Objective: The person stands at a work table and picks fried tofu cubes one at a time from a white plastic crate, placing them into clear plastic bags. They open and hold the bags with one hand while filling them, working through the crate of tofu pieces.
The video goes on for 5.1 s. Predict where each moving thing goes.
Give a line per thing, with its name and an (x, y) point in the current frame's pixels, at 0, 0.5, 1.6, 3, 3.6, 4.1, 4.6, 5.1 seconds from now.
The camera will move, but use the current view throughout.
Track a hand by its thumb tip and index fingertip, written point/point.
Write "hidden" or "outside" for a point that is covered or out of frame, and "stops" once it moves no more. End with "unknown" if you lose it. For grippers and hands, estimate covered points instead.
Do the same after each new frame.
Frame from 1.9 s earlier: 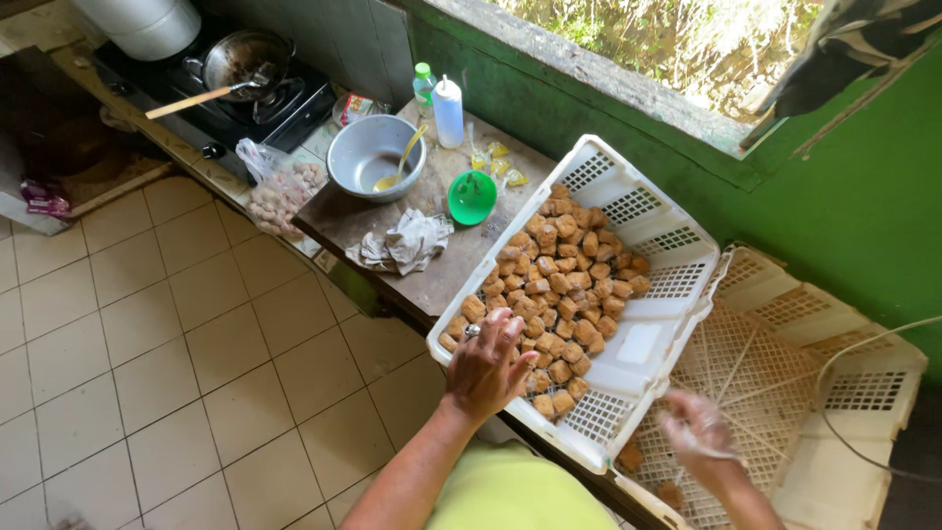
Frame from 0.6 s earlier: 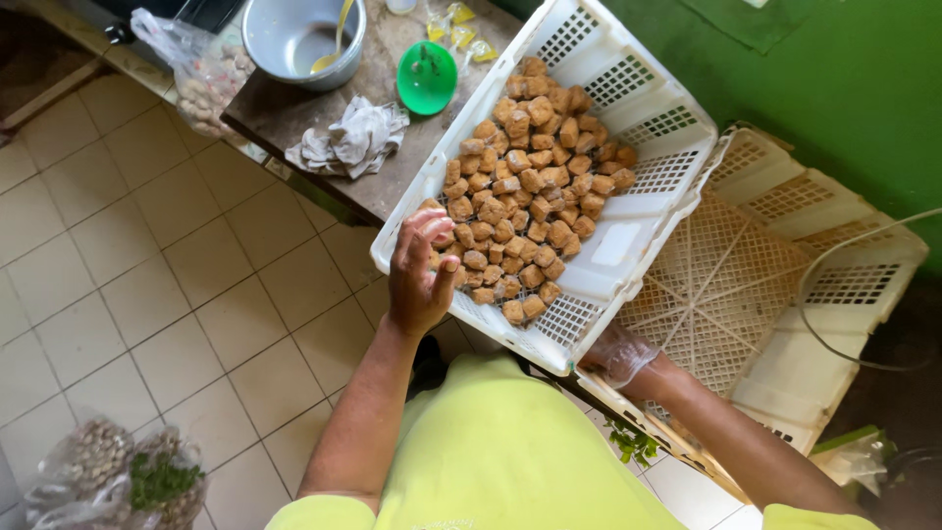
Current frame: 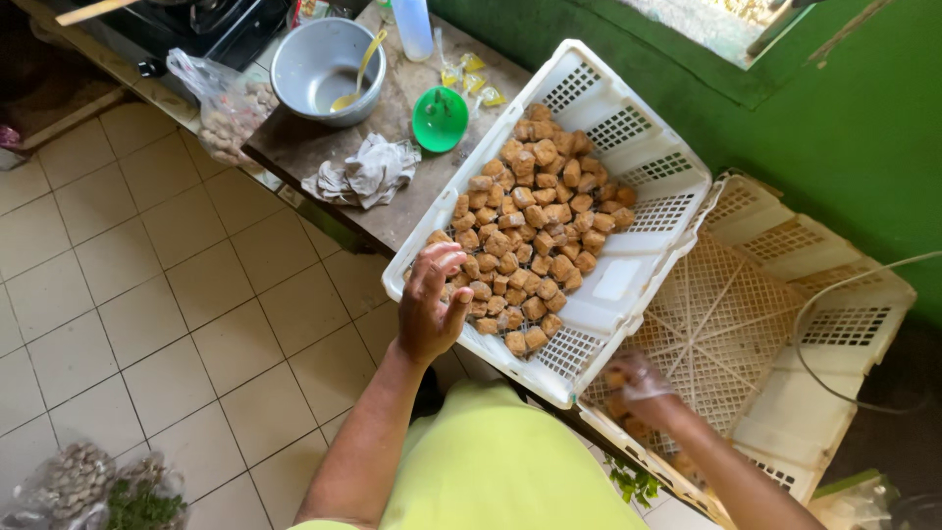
fried tofu cube: (614, 378) (595, 274) hidden hidden hidden hidden hidden hidden
fried tofu cube: (617, 405) (617, 405) (617, 405) hidden (603, 397) (486, 238) hidden hidden
fried tofu cube: (637, 425) (637, 425) (637, 425) hidden (623, 409) (477, 265) hidden hidden
left hand: (471, 287)/(463, 257) (477, 291)/(467, 260) (487, 291)/(474, 263) (464, 293)/(458, 270) (465, 292)/(463, 268) (418, 299)/(432, 265) (458, 300)/(453, 271) (474, 297)/(459, 268)
right hand: (609, 386)/(600, 363) (577, 293)/(577, 281) (577, 268)/(575, 247) (575, 405)/(569, 380) (606, 387)/(602, 375) (502, 242)/(502, 236) (631, 293)/(635, 271) (675, 474)/(688, 463)

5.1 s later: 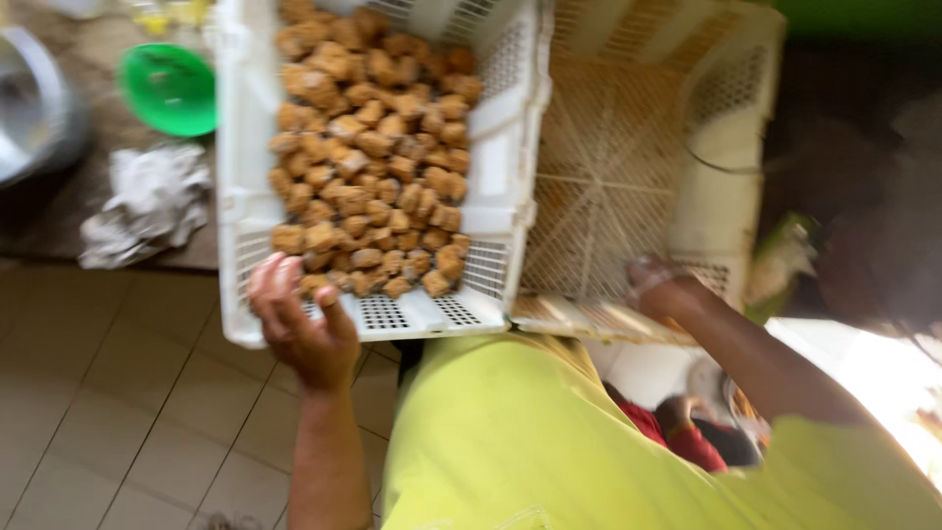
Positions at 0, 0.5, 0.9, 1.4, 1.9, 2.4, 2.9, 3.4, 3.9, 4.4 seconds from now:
left hand: (326, 286)/(295, 259) (324, 270)/(292, 249) (303, 268)/(284, 247) (381, 260)/(358, 239) (387, 260)/(364, 247) (340, 270)/(329, 246) (355, 269)/(332, 247) (334, 289)/(318, 258) (348, 280)/(327, 254) (368, 257)/(338, 236)
right hand: (627, 297)/(635, 280) (615, 293)/(626, 289) (609, 293)/(618, 290) (614, 291)/(625, 287) (379, 135)/(381, 121) (402, 155)/(398, 140) (422, 194)/(415, 185) (437, 214)/(410, 191) (395, 214)/(380, 193) (338, 69)/(318, 50)

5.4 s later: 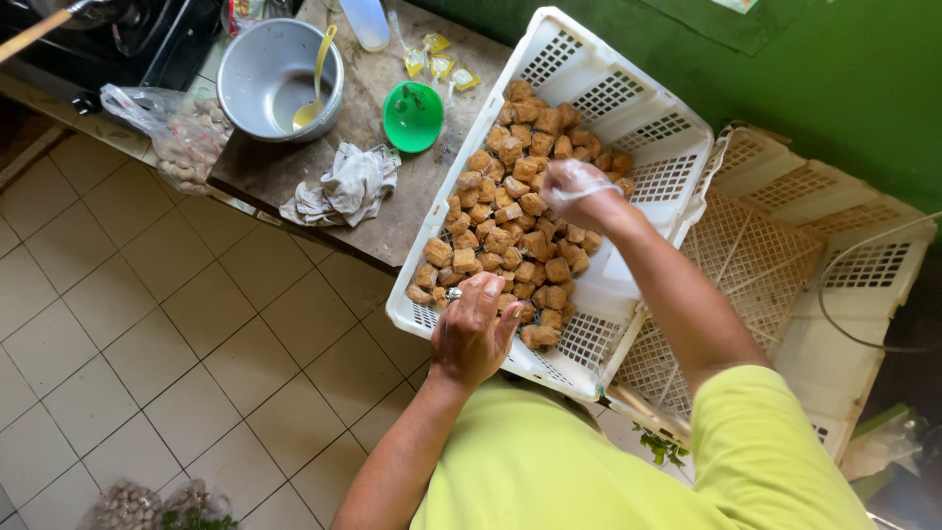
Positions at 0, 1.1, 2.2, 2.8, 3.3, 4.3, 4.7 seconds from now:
left hand: (519, 304)/(499, 279) (528, 329)/(525, 309) (470, 278)/(462, 262) (475, 286)/(463, 267) (479, 293)/(471, 270) (478, 291)/(468, 269) (471, 298)/(461, 273)
right hand: (543, 194)/(545, 193) (634, 301)/(649, 289) (620, 207)/(618, 186) (603, 171)/(612, 148) (604, 192)/(585, 170) (619, 199)/(613, 170) (530, 172)/(528, 147)

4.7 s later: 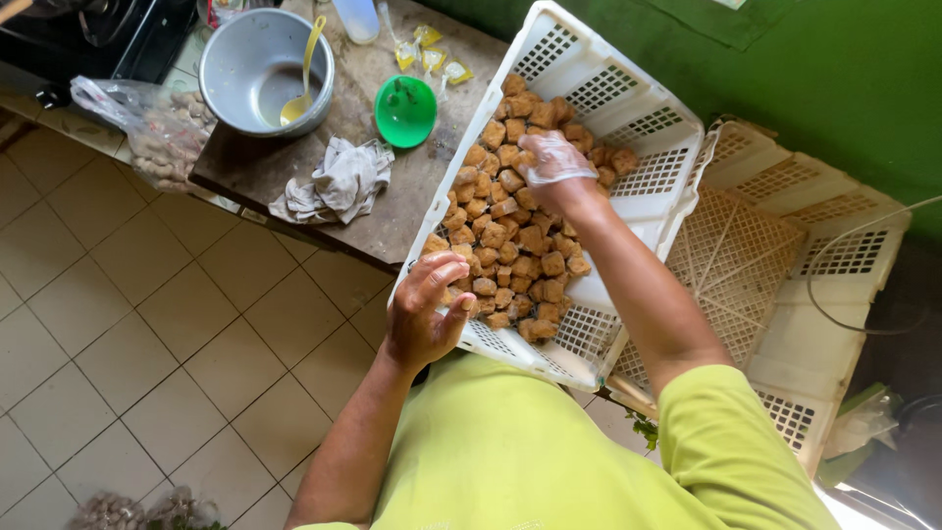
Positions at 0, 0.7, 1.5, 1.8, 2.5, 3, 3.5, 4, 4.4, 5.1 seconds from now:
left hand: (474, 294)/(462, 269) (428, 310)/(435, 269) (429, 299)/(431, 261) (481, 284)/(469, 263) (371, 303)/(366, 288) (414, 343)/(419, 330) (473, 410)/(462, 371) (545, 412)/(537, 369) (567, 344)/(561, 315) (572, 328)/(574, 309)
right hand: (524, 166)/(522, 141) (559, 241)/(562, 221) (528, 294)/(525, 273) (461, 271)/(446, 253) (558, 328)/(567, 316) (570, 342)/(571, 333) (723, 389)/(738, 387) (734, 402)/(753, 397) stops

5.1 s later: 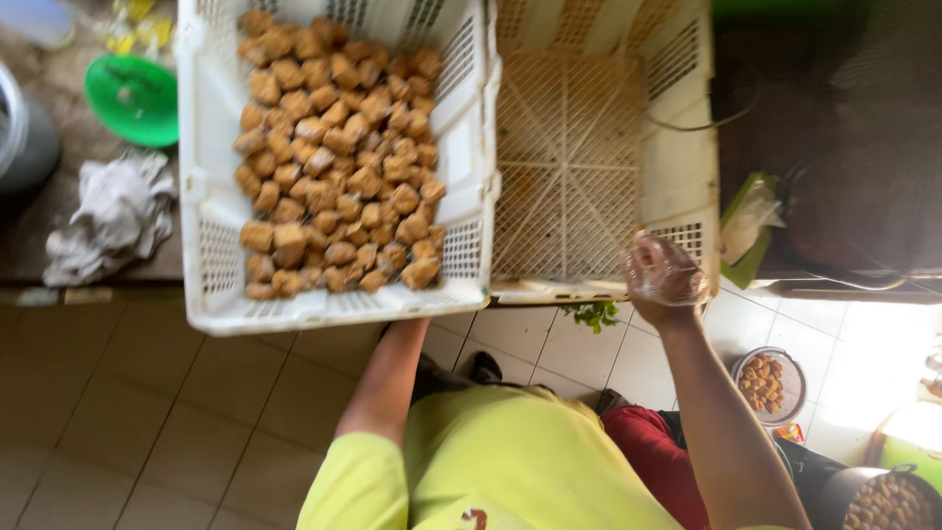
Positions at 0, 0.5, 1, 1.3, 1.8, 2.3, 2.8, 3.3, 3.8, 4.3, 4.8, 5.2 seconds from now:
bundle of clear plastic bags: hidden hidden hidden (468, 316) (481, 320) (468, 337) (465, 342) (446, 346) (397, 394) (128, 401) (83, 321) (123, 268)
left hand: (455, 252)/(451, 233) (449, 311)/(441, 289) (448, 282)/(439, 275) (462, 324)/(455, 317) (469, 289)/(429, 279) (455, 338)/(458, 305) (456, 350)/(453, 307) (425, 337)/(445, 322) (382, 417)/(396, 378) (108, 429)/(112, 377) (64, 346)/(87, 311) (105, 293)/(112, 253)
right hand: (623, 255)/(638, 242) (623, 244)/(633, 242) (620, 241)/(629, 241) (620, 241)/(630, 242) (615, 245)/(628, 241) (632, 264)/(639, 267) (488, 313)/(480, 301) (478, 299)/(463, 310) (415, 368)/(397, 347) (448, 350)/(451, 328) (302, 301)/(289, 282) (235, 262)/(201, 242)

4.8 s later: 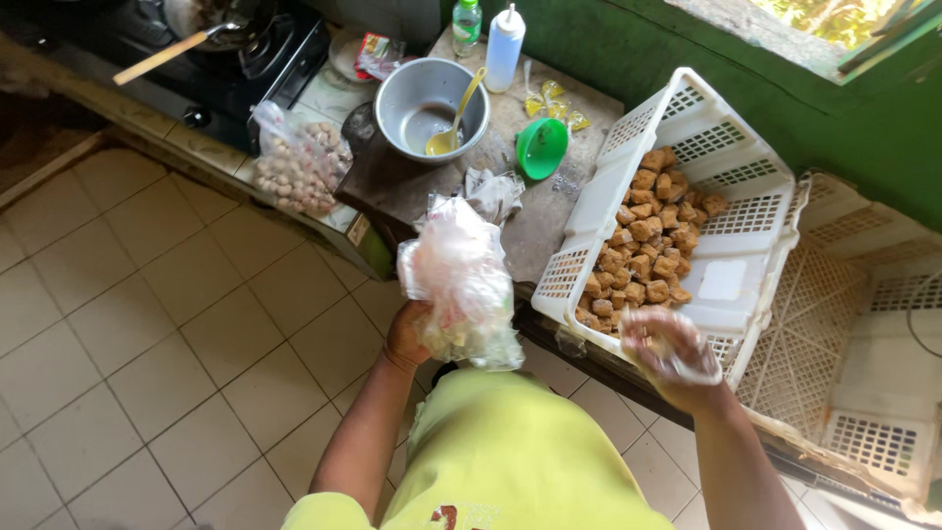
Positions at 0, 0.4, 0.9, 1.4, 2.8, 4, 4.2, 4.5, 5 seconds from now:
bundle of clear plastic bags: (461, 283) (508, 262) (521, 208) (528, 211) (512, 217) stops
crumpled translucent plastic bag: hidden hidden hidden hidden (670, 191) (802, 160) stops
left hand: (441, 292)/(457, 276) (489, 272)/(496, 248) (486, 190)/(494, 193) (518, 232)/(469, 181) (518, 242)/(499, 202) (555, 327)/(540, 302) (490, 261)/(475, 236) (502, 213)/(502, 209) (537, 250)/(534, 230)
right hand: (622, 347)/(623, 330) (613, 302)/(624, 283) (711, 342)/(728, 333) (673, 301)/(688, 285) (694, 207)/(684, 208) (758, 220)/(781, 199) (731, 259)/(748, 241) (662, 281)/(673, 260) (606, 216)/(589, 218)

